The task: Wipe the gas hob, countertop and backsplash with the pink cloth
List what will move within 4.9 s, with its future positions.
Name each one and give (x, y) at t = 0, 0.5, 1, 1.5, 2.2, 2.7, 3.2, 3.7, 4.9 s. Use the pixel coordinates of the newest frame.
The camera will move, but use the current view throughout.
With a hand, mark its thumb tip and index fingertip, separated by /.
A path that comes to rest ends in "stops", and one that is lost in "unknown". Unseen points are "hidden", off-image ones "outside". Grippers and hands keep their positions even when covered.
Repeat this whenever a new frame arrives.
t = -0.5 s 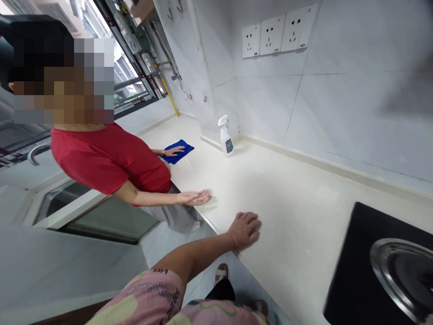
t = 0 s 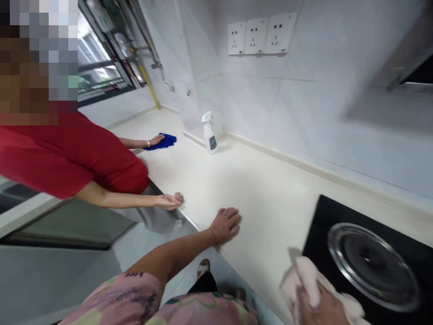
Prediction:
pink cloth: hidden (333, 291) (315, 276) (388, 312) (426, 312) (335, 294) outside hidden (382, 312)
left hand: (237, 228)/(241, 219) (238, 222)/(242, 215) (238, 221)/(241, 214) stops

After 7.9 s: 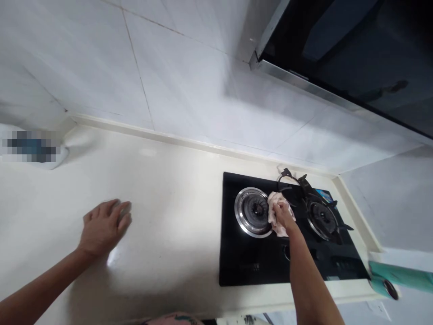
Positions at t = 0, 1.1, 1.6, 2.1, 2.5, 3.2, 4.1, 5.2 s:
pink cloth: (278, 212) (236, 190) (230, 206) (217, 225) (226, 211) (226, 198) hidden (111, 151)
left hand: (125, 214)/(127, 205) (125, 214)/(124, 205) (126, 215)/(126, 205) (126, 216)/(127, 206) (125, 216)/(128, 206) (124, 217)/(128, 207) (123, 220)/(130, 208) (121, 222)/(126, 210)
right hand: (271, 201)/(271, 205) (231, 194)/(239, 197) (223, 211)/(231, 215) (218, 224)/(228, 236) (238, 205)/(229, 206) (220, 200)/(224, 191) unknown

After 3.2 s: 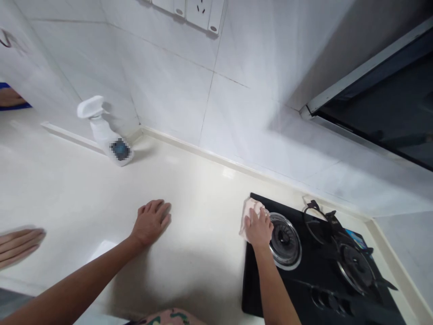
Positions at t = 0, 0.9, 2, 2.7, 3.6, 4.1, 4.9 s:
pink cloth: (252, 217) hidden (164, 157) (227, 178) (197, 200) (234, 202) (228, 194)
left hand: (167, 215)/(169, 207) (165, 217)/(170, 208) (164, 219)/(169, 209) (165, 220)/(169, 210) (165, 216)/(165, 206) (163, 212)/(162, 203) (153, 198)/(150, 187)

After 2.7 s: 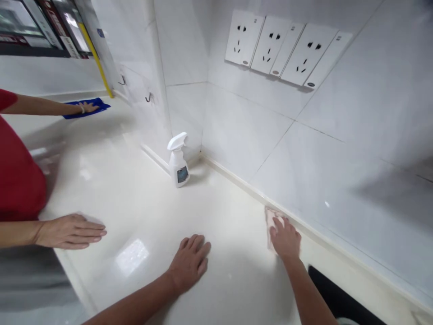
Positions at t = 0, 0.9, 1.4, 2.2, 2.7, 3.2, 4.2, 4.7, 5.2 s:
pink cloth: (277, 227) (241, 246) (288, 268) (280, 253) (281, 237) (276, 251) (265, 215) (216, 227) (289, 251)
left hand: (203, 258)/(209, 246) (204, 252)/(206, 239) (204, 247)/(204, 234) (198, 226)/(197, 211) (198, 225)/(195, 211) (198, 225)/(195, 211) (198, 229)/(196, 216) (197, 228)/(196, 218) (199, 229)/(199, 217)
right hand: (275, 227)/(274, 219) (229, 244)/(230, 230) (274, 265)/(276, 251) (272, 250)/(270, 238) (277, 236)/(272, 226) (280, 255)/(271, 244) (253, 215)/(258, 206) (212, 240)/(211, 229) (277, 252)/(281, 243)

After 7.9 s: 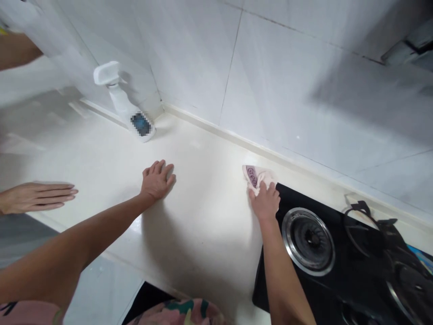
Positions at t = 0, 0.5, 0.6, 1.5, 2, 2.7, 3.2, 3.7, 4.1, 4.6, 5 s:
pink cloth: (259, 181) (237, 261) (242, 253) (189, 157) (172, 139) (182, 134) (264, 179) (174, 147) (153, 170) (156, 169) (210, 167)
left hand: (173, 175)/(172, 166) (173, 175)/(172, 166) (173, 175)/(173, 166) (175, 182)/(174, 170) (147, 185)/(152, 173) (145, 183)/(152, 173) (146, 181)/(153, 172) (146, 180)/(146, 161) (146, 179)/(150, 165) (166, 175)/(166, 158) (223, 178)/(220, 160)
right hand: (252, 191)/(262, 184) (230, 287)/(239, 265) (235, 270)/(243, 252) (183, 166)/(195, 157) (165, 144)/(175, 137) (177, 138)/(184, 134) (258, 177)/(269, 177) (167, 154)/(178, 146) (163, 170)/(166, 166) unknown

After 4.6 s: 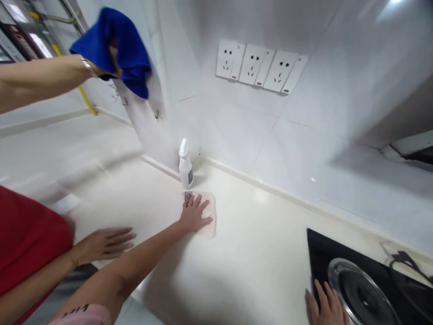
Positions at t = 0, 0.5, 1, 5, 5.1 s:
pink cloth: (200, 213) (247, 211) (270, 269) (195, 263) (171, 251)
left hand: (209, 219)/(208, 202) (261, 222)/(255, 204) (275, 295)/(277, 267) (199, 276)/(202, 255) (174, 263)/(178, 244)

